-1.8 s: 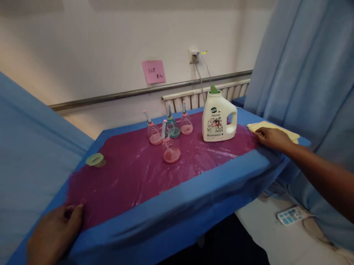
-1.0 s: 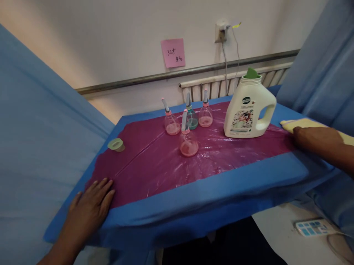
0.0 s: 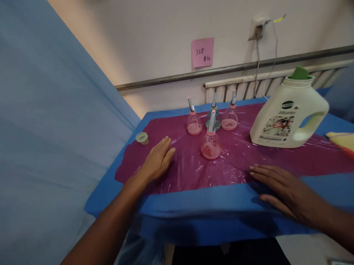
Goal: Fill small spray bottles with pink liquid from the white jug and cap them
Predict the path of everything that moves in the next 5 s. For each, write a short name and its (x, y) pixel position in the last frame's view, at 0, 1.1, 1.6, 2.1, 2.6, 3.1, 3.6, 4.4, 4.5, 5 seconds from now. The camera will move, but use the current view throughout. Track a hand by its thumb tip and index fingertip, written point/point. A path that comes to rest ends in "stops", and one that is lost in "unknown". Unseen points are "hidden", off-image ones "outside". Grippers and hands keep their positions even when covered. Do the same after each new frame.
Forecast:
left hand: (173, 150)/(171, 140) (164, 145)/(158, 140) (136, 165)/(134, 167) (204, 164)/(201, 162) (203, 123)/(204, 118) (199, 135)/(195, 118) (205, 149)/(204, 119) (203, 135)/(204, 136) (204, 136)/(204, 131) (211, 140)/(208, 128)
right hand: (262, 193)/(250, 174) (256, 199)/(247, 182) (255, 197)/(249, 185) unknown

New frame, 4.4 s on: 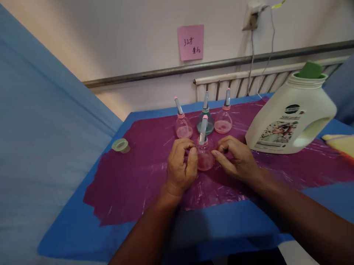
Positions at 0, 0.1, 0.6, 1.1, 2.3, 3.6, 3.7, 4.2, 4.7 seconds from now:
gray and pink trigger spray head: (204, 130) (204, 130) (204, 130) (204, 130) (199, 132) (210, 133) (212, 134) (213, 133) (209, 133)
left hand: (194, 150)/(196, 149) (196, 150)/(196, 143) (204, 153)/(201, 138) (200, 151)/(196, 137) (195, 151)/(197, 146) (213, 161)/(207, 143) (215, 162)/(209, 143) (216, 163)/(209, 140) (216, 163)/(209, 139)
right hand: (214, 151)/(221, 156) (213, 153)/(215, 150) (212, 155)/(206, 144) (212, 154)/(205, 142) (210, 155)/(201, 148) (211, 152)/(209, 140) (208, 149)/(211, 139) (209, 145)/(213, 139) (208, 148)/(214, 127)

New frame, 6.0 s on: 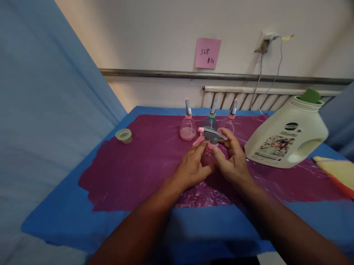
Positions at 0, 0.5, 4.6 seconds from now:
gray and pink trigger spray head: (211, 136) (212, 136) (121, 175)
white jug with green spout: (286, 135) (286, 135) (299, 134)
right hand: (212, 148)/(220, 129) (211, 149)/(221, 129) (300, 129)/(301, 131)

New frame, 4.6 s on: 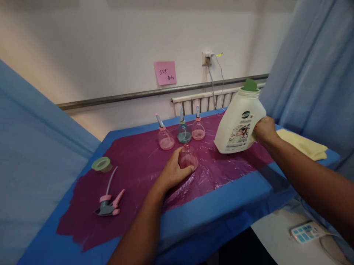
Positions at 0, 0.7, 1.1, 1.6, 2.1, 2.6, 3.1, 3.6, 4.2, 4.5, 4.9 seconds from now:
clear pink spray bottle: (188, 158) (187, 158) (179, 166) (173, 160) (167, 147) (169, 143) (170, 144) (168, 146) stops
white jug with green spout: (240, 123) (233, 131) (233, 132) (239, 130) (228, 136) (223, 139) (222, 140) (221, 141) (220, 142) stops
left hand: (193, 167)/(184, 147) (192, 167)/(181, 149) (184, 173)/(174, 156) (178, 165)/(166, 146) (172, 157)/(163, 135) (169, 156)/(168, 132) (168, 158)/(170, 133) (163, 158)/(170, 134) (160, 160)/(169, 137) stops
right hand: (244, 118)/(247, 119) (244, 125)/(243, 126) (246, 126)/(243, 125) (252, 118)/(249, 119) (236, 123)/(235, 122) (230, 124)/(230, 123) (227, 124)/(228, 124) (225, 125)/(224, 124) (223, 125)/(224, 125) (220, 127)/(221, 127) (219, 128)/(221, 127)

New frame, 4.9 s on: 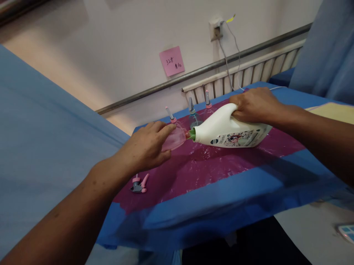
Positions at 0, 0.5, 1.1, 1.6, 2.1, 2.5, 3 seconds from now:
clear pink spray bottle: (175, 138) (175, 138) (175, 139) (176, 138) (177, 136) (178, 135) (180, 133)
left hand: (167, 151)/(177, 128) (166, 150)/(177, 129) (166, 150)/(178, 129) (166, 149)/(179, 128) (165, 147)/(178, 126) (165, 143)/(179, 125) (165, 138)/(182, 124)

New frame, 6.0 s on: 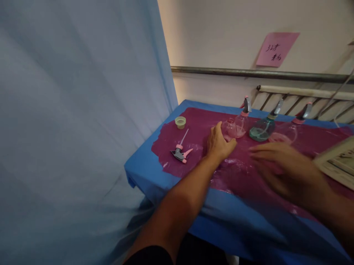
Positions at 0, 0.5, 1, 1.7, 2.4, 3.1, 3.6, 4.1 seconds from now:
clear pink spray bottle: (229, 130) (229, 132) (230, 132) (233, 133) (234, 134) stops
gray and pink trigger spray head: (180, 154) (181, 155) (241, 90) (251, 106) (252, 107) (246, 109) (243, 111) (241, 112)
right hand: (259, 164)/(241, 159) (175, 153)/(175, 154) (231, 97)/(238, 78) (245, 109)/(248, 104) (248, 116)/(247, 114) (239, 118)/(243, 112) (235, 118)/(240, 110) (243, 115)/(240, 106)

